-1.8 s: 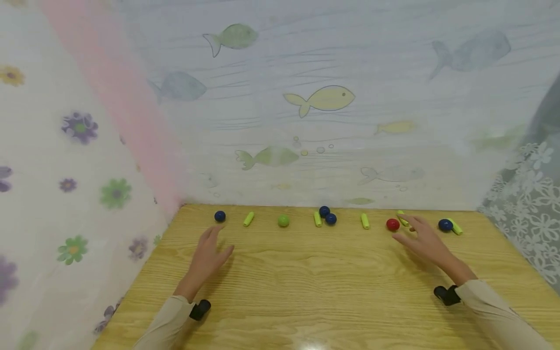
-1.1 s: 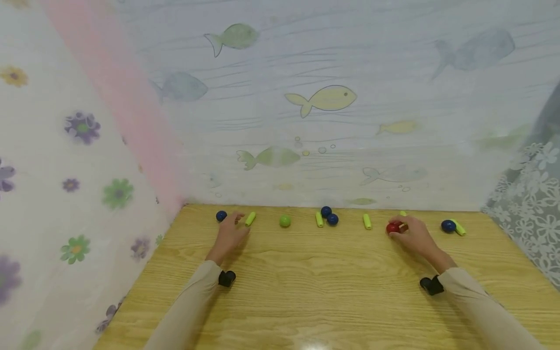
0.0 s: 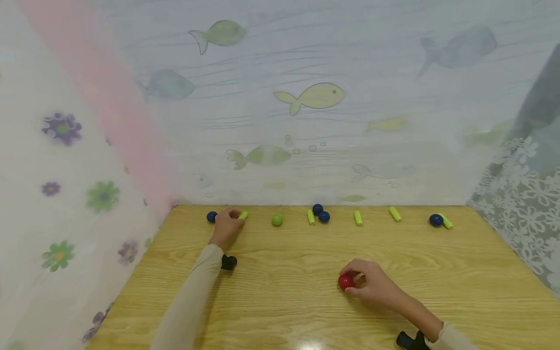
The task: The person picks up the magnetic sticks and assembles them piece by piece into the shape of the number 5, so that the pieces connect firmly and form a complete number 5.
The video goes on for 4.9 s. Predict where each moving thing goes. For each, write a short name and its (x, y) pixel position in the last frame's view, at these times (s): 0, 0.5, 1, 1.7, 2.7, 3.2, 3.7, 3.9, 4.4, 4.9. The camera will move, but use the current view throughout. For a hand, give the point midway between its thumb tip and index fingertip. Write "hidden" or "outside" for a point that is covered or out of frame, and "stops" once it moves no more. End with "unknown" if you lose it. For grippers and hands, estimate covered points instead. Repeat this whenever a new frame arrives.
lime green magnetic stick: (242, 216) (243, 217) (249, 227) (278, 256) (317, 278) stops
left hand: (241, 217) (241, 218) (248, 228) (277, 258) (316, 278) (314, 280) (279, 263) (259, 253) (217, 233) (205, 217)
right hand: (339, 283) (333, 285) (330, 281) stops

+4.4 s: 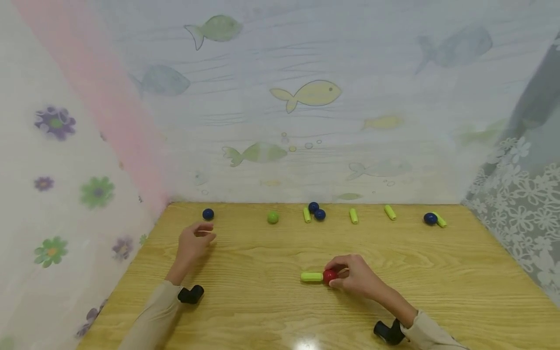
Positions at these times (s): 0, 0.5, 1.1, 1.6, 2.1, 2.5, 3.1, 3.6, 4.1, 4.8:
dark blue magnetic ball: (208, 214) (208, 214) (209, 213) (210, 218) (218, 226) (235, 241) (262, 261) (276, 274) (289, 277) (294, 276)
left hand: (212, 230) (201, 214) (209, 211) (212, 217) (219, 224) (237, 239) (263, 260) (277, 271) (290, 275) (294, 275)

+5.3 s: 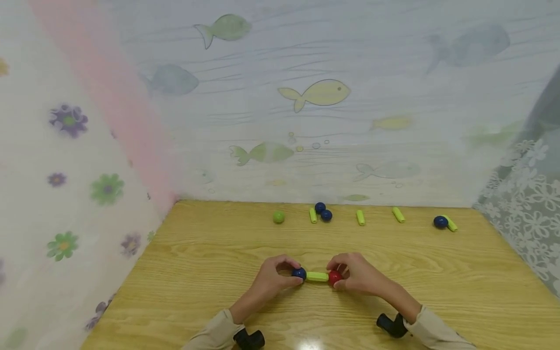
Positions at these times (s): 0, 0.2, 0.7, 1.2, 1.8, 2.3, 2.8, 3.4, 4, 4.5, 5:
red magnetic ball: (335, 278) (337, 279) (344, 275) (347, 273) (350, 272) (354, 272) (353, 272) (352, 271) stops
lime green magnetic stick: (318, 277) (319, 277) (326, 275) (331, 272) stops
dark blue magnetic ball: (299, 275) (301, 275) (308, 274) (313, 271) stops
lime green magnetic stick: (313, 215) (313, 215) (313, 215) (313, 215) (313, 215) (313, 216) (308, 220) (299, 236) (295, 259) (302, 281) (314, 284)
left hand: (300, 274) (301, 274) (299, 260) (300, 234) (309, 213) (312, 212) (307, 216) (300, 229) (296, 253) (302, 273) (312, 277)
right hand: (328, 279) (328, 281) (335, 277) (339, 275) (340, 274) stops

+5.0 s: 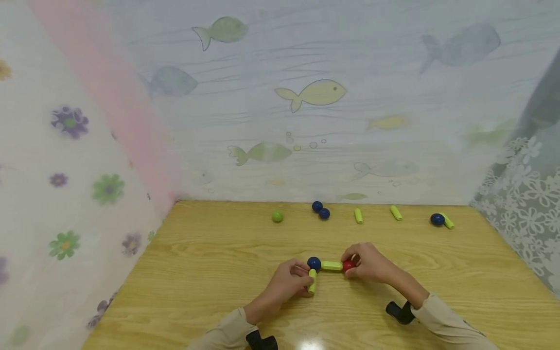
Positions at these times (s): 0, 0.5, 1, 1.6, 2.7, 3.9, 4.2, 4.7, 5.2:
green magnetic ball: (277, 216) (277, 216) (277, 216) (277, 216) (277, 216) (279, 221) (279, 228) (283, 242) (285, 261)
left hand: (311, 275) (312, 277) (312, 278) (305, 270) (275, 226) (279, 220) (279, 227) (284, 241) (287, 260)

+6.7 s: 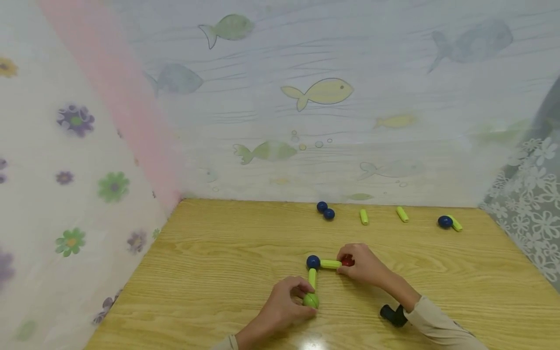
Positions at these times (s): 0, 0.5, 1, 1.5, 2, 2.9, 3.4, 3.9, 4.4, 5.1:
lime green magnetic stick: (364, 217) (364, 217) (364, 217) (364, 217) (364, 217) (364, 217) (362, 215) (365, 218) (370, 232) (367, 262)
left hand: (313, 301) (314, 299) (316, 299) (315, 298) (312, 285) (314, 261) stops
right hand: (334, 267) (334, 265) (333, 265) (332, 263) (333, 260) (346, 229) (359, 217) (364, 219) (367, 233) (365, 262)

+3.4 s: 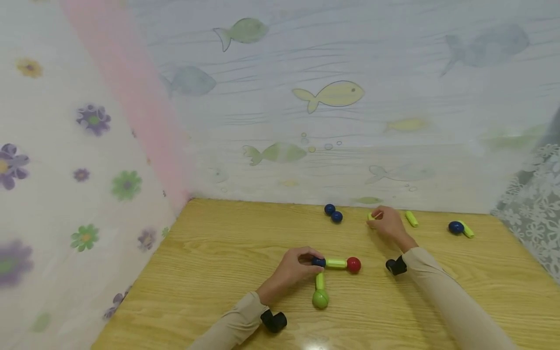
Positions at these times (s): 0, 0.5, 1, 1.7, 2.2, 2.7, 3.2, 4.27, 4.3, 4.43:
lime green magnetic stick: (371, 218) (374, 221) (378, 235) (376, 265) (362, 283) (347, 298) (340, 299) stops
right hand: (367, 220) (372, 222) (376, 236) (373, 266) (357, 283) (343, 297) (337, 300) (340, 297) stops

